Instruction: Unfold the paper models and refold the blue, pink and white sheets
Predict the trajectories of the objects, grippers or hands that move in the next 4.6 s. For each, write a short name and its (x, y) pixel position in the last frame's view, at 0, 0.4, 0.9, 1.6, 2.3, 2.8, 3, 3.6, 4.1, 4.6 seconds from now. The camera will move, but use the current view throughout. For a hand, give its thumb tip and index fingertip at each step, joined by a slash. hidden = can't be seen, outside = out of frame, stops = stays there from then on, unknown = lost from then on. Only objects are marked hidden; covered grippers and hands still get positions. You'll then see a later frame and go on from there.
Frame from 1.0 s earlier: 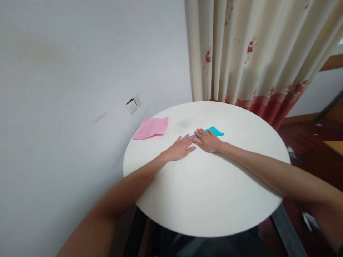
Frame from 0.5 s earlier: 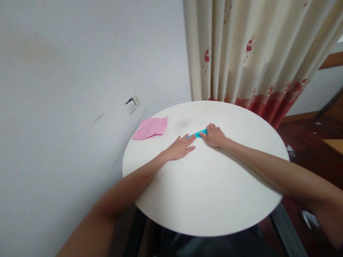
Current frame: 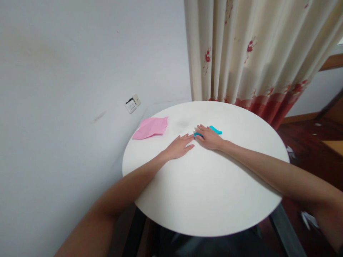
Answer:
blue paper airplane: (211, 128) (207, 131) (208, 132) (208, 131) (207, 131) (208, 130) (200, 134) (199, 135) (209, 130) (209, 130)
left hand: (194, 146)/(196, 138) (190, 141)/(192, 140) (189, 140)/(190, 141) (186, 138)/(189, 138) (188, 140)/(192, 138) (194, 145)/(194, 135) stops
right hand: (197, 136)/(195, 131) (193, 142)/(190, 140) (194, 142)/(190, 142) (193, 144)/(187, 144) (191, 145)/(189, 137) (193, 140)/(194, 132) (196, 136)/(200, 129) (199, 129)/(205, 122) (192, 142)/(192, 133) (192, 142)/(191, 134)

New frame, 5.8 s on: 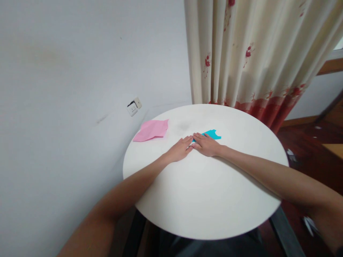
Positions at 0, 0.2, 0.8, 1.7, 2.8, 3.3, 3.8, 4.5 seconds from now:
blue paper airplane: (209, 133) (209, 133) (209, 133) (199, 138) (197, 141) (197, 143) (216, 137) (199, 137)

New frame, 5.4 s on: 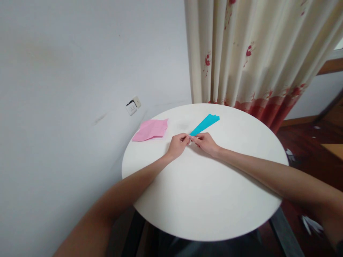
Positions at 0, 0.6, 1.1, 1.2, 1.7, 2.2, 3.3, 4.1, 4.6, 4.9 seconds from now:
blue paper airplane: (204, 124) (206, 123) (212, 120) (215, 118) (201, 126) (202, 128) (200, 126) (198, 128) (201, 126) (202, 125)
left hand: (190, 136)/(190, 142) (192, 137)/(192, 144) (189, 136)/(188, 144) (186, 134)/(187, 142) (194, 139)/(192, 146) (197, 142)/(194, 148) (195, 139)/(194, 146) (194, 140)/(192, 144) (195, 140)/(194, 142) (197, 145)/(194, 138)
right hand: (190, 137)/(192, 144) (195, 131)/(201, 137) (203, 123)/(207, 130) (205, 121)/(209, 129) (193, 135)/(199, 142) (195, 133)/(203, 138) (191, 137)/(194, 143) (206, 120)/(207, 126) (193, 136)/(200, 141) (194, 136)/(199, 141)

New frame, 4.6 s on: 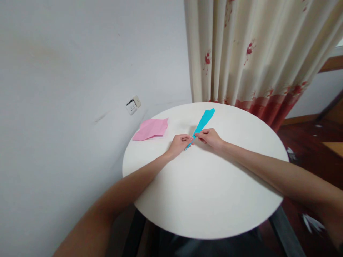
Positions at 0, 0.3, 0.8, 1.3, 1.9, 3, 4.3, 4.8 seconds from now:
blue paper airplane: (202, 125) (202, 123) (202, 121) (197, 124) (194, 138) (221, 112) (235, 116) (235, 116)
left hand: (196, 139)/(194, 141) (197, 144)/(194, 137) (195, 139)/(195, 141) (196, 136)/(193, 144) (195, 141)/(191, 150) (197, 146)/(190, 154) (194, 140)/(195, 143) (190, 143)/(193, 139)
right hand: (193, 135)/(200, 140) (194, 135)/(199, 140) (192, 133)/(199, 139) (193, 133)/(200, 140) (201, 140)/(204, 143) (227, 118)/(226, 119) (209, 124)/(207, 125) (195, 141)/(193, 137)

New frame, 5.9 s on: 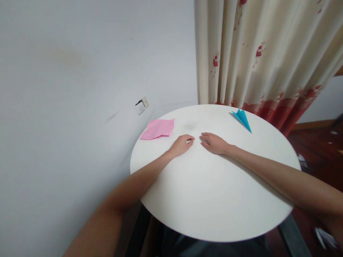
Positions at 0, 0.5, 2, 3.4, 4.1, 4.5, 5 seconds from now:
pink paper sheet: (159, 129) (159, 129) (199, 133) (199, 140) stops
left hand: (192, 141)/(195, 140) (183, 138)/(182, 135) (196, 138)/(197, 135) (196, 148)/(193, 134) (192, 144)/(193, 138) (190, 142)/(192, 140) (190, 140)/(192, 140)
right hand: (202, 143)/(199, 139) (202, 143)/(200, 140) (209, 132)/(206, 132) (202, 146)/(201, 134) (205, 140)/(205, 138) (208, 139)/(205, 140) (208, 138)/(206, 139)

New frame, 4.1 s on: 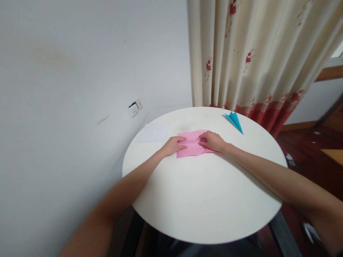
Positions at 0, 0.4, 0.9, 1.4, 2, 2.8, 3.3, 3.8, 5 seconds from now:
pink paper sheet: (193, 143) (193, 143) (193, 144) (192, 141) (191, 135) (195, 144) stops
left hand: (186, 147)/(188, 140) (184, 144)/(187, 143) (184, 143)/(186, 143) (180, 133)/(181, 134) (175, 131)/(176, 127) (195, 151)/(199, 144) (192, 146)/(194, 139) stops
right hand: (199, 142)/(199, 140) (202, 141)/(200, 142) (202, 140)/(200, 142) (203, 132)/(202, 132) (206, 129)/(206, 121) (204, 139)/(202, 125) (195, 146)/(192, 138) unknown

